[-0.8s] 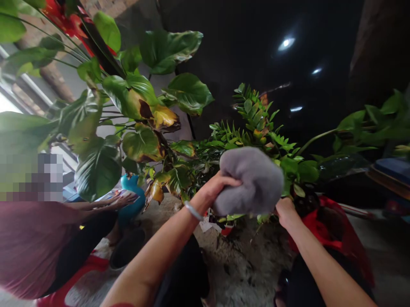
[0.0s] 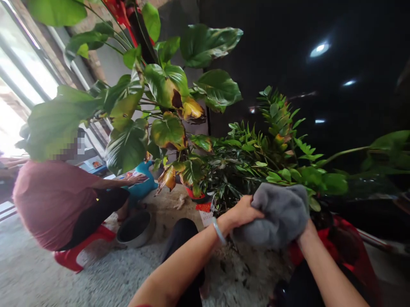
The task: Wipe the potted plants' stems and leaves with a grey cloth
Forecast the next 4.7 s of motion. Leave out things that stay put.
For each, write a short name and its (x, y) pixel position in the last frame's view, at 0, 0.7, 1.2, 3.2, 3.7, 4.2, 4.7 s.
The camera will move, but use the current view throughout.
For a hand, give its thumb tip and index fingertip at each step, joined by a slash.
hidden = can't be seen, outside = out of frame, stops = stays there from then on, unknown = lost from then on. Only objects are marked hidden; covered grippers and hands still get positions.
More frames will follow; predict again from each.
grey cloth: (277, 217) (242, 213) (225, 224) (201, 204) (209, 193) (218, 180) (241, 171)
left hand: (263, 218)/(264, 211) (232, 214)/(230, 201) (221, 225)/(218, 211) (201, 203)/(200, 199) unknown
right hand: (291, 192)/(282, 190) (287, 195)/(285, 195) (284, 196)/(285, 197) (278, 197)/(282, 196) (278, 195)/(282, 197) (278, 195)/(280, 197) (279, 199)/(282, 201)

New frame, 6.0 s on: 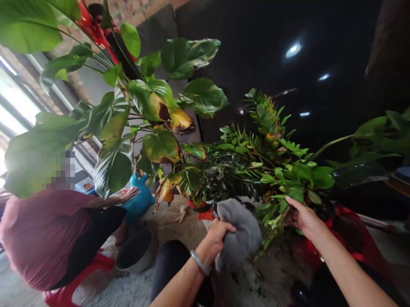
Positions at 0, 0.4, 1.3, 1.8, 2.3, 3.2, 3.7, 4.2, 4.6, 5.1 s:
grey cloth: (238, 233) (235, 196) (237, 234) (235, 241) (223, 244) (198, 198) (192, 187) (218, 196) (237, 213) (256, 234)
left hand: (234, 227)/(229, 215) (229, 206)/(223, 196) (225, 233)/(223, 224) (229, 237)/(228, 222) (217, 243)/(214, 231) (196, 203)/(196, 200) (190, 194)/(189, 189) (212, 203)/(212, 196) (227, 212)/(227, 201) (248, 225)/(247, 214)

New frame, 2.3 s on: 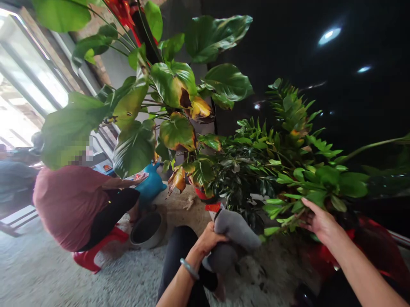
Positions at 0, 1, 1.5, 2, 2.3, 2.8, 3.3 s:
grey cloth: (233, 236) (210, 189) (205, 177) (231, 189) (251, 208) (269, 231) (271, 236)
left hand: (227, 234)/(224, 222) (208, 194)/(207, 190) (202, 183)/(201, 179) (225, 195)/(225, 188) (240, 205)/(241, 195) (261, 222)/(260, 211) (263, 227)/(264, 219)
right hand: (296, 201)/(302, 203) (293, 198)/(299, 201) (294, 198)/(299, 202) (295, 198)/(299, 200) (296, 201)/(298, 207) (304, 207)/(306, 210) (303, 209)/(306, 210)

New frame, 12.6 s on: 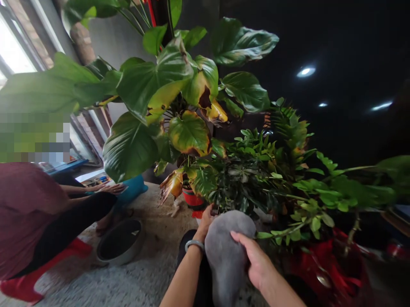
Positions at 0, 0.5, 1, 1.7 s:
grey cloth: (228, 252) (239, 255) (249, 257) (273, 218)
left hand: (222, 210)/(219, 203) (231, 208)/(230, 205) (239, 209)/(237, 215) (234, 213)/(233, 219)
right hand: (230, 227)/(233, 232) (246, 231)/(247, 234) (259, 228)/(260, 231) (287, 203)/(286, 202)

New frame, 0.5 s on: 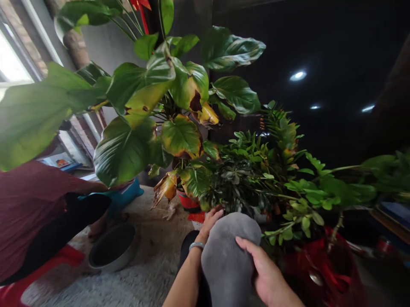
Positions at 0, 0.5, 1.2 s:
grey cloth: (231, 256) (240, 258) (263, 218)
left hand: (225, 209)/(225, 207) (232, 210)/(230, 216) (228, 214)/(227, 220)
right hand: (237, 231)/(239, 235) (250, 228)/(251, 231) (276, 203)/(276, 202)

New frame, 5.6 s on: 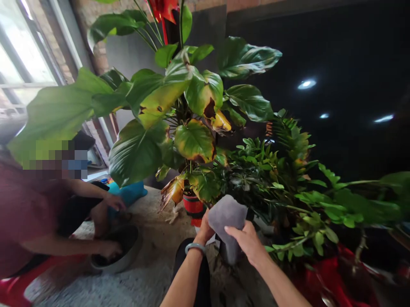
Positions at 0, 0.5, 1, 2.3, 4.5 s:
grey cloth: (228, 223) (238, 250) (257, 267) (288, 218) (216, 182)
right hand: (225, 222)/(225, 222) (241, 231)/(241, 228) (267, 235)/(267, 239) (295, 219)/(296, 217) (221, 203)/(221, 198)

